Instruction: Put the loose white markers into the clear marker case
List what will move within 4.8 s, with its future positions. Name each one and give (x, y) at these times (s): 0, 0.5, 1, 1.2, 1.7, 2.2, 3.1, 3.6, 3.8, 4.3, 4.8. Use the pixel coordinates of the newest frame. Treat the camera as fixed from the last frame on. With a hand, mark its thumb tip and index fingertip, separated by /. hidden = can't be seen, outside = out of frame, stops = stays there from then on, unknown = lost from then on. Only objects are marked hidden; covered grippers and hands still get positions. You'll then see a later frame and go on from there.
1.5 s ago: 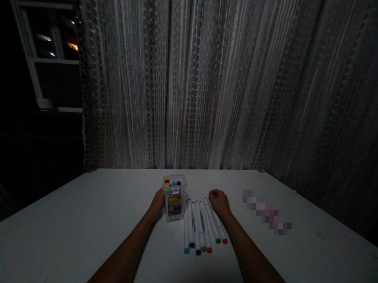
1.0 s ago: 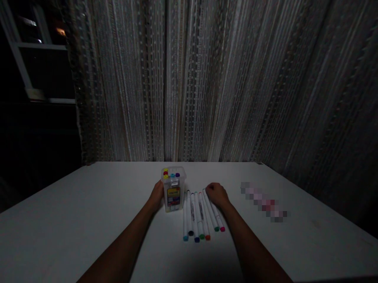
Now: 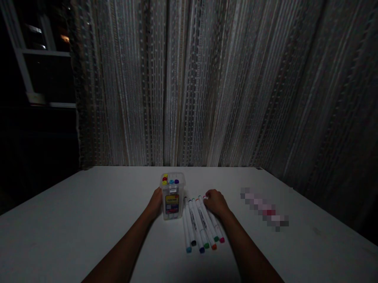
white marker with green caps: (200, 222) (200, 222) (200, 222) (200, 222) (200, 223) (200, 221) (174, 162) (169, 184) (169, 186) stops
left hand: (169, 186)/(173, 187) (168, 170)/(171, 168) (165, 179)/(170, 172) (165, 180)/(170, 172) (164, 180)/(170, 172) (165, 180)/(170, 173) (167, 181)/(170, 171) (167, 181)/(170, 171) (167, 181)/(171, 171) stops
right hand: (207, 197)/(207, 194) (200, 198)/(202, 197) (200, 199)/(204, 200) (200, 197)/(203, 198) (193, 203)/(196, 204) (194, 200)/(198, 201) (181, 151)/(183, 150) (166, 176)/(166, 181) (170, 172)/(168, 178) (177, 185)/(173, 187) (180, 186)/(175, 187)

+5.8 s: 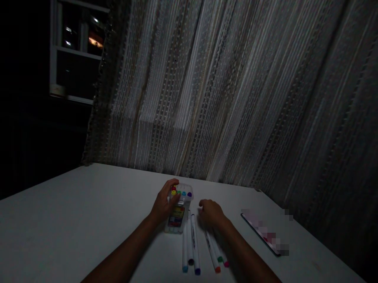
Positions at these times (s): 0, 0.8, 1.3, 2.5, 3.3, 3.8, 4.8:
white marker with teal-green caps: (214, 241) (216, 244) (215, 243) (178, 190) (179, 195) stops
white marker with orange caps: (210, 246) (207, 243) (201, 246) stops
right hand: (202, 210)/(200, 206) (208, 214)/(207, 211) (206, 211)/(206, 210) (179, 187)/(176, 186) (186, 182)/(179, 183) (187, 193)/(177, 190) (187, 194)/(174, 189)

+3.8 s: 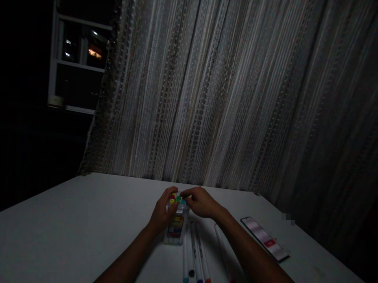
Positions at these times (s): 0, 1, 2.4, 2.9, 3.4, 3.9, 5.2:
right hand: (186, 199)/(177, 197) (186, 200)/(174, 195) (183, 201)/(180, 204) (184, 202)/(181, 204) stops

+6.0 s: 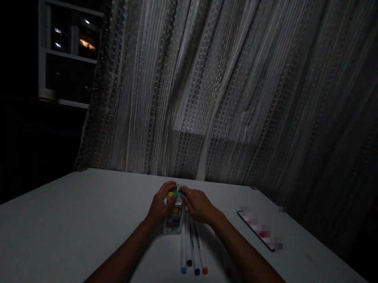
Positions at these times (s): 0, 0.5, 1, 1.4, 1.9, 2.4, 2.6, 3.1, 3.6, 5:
white marker with pink caps: (221, 248) (221, 248) (221, 248) (221, 248) (221, 248) (221, 248) (221, 248) (221, 247) (221, 246) (205, 244)
right hand: (181, 197)/(178, 194) (181, 197)/(176, 193) (181, 196)/(176, 193) (182, 196)/(177, 190) (181, 197)/(176, 193) (181, 196)/(175, 192) (182, 199)/(175, 191) (196, 200)/(193, 186) (212, 213)/(212, 212) (197, 215)/(197, 215)

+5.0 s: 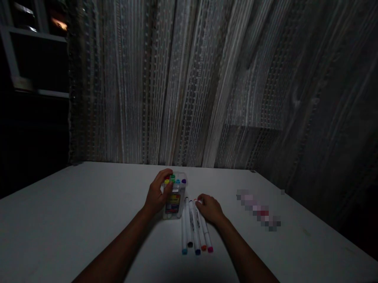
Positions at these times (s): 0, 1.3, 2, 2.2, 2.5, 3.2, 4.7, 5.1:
white marker with pink caps: (205, 227) (204, 228) (205, 228) (205, 228) (206, 228) (211, 232) (214, 236) (213, 236)
white marker with orange caps: (200, 225) (199, 225) (200, 225) (200, 225) (200, 226) (205, 230) stops
white marker with dark blue caps: (194, 226) (194, 226) (194, 228) (195, 229) (196, 230) (200, 233) (200, 229) (198, 227)
right hand: (197, 200)/(197, 200) (197, 203)/(195, 200) (193, 205)/(196, 200) (192, 206)/(195, 200) (189, 206)/(195, 200) (190, 210)/(195, 202) (193, 201)/(196, 202) (194, 200)/(196, 201)

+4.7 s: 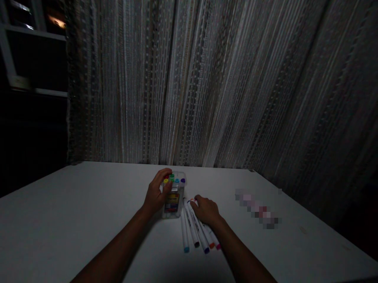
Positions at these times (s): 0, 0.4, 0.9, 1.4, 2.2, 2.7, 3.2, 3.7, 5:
white marker with pink caps: (213, 235) (212, 234) (212, 234) (209, 233) (208, 230) (214, 236) (220, 241) (212, 233) (212, 233)
white marker with dark blue caps: (198, 228) (197, 226) (198, 226) (195, 225) (195, 226) (194, 226) (198, 227) (197, 224) (201, 183)
right hand: (192, 200)/(195, 201) (193, 199)/(195, 200) (190, 200)/(195, 201) (193, 200)/(195, 200) (193, 197)/(196, 196) (187, 198)/(190, 199) (188, 198)/(191, 199) (188, 198)/(189, 193) (209, 157)/(206, 158)

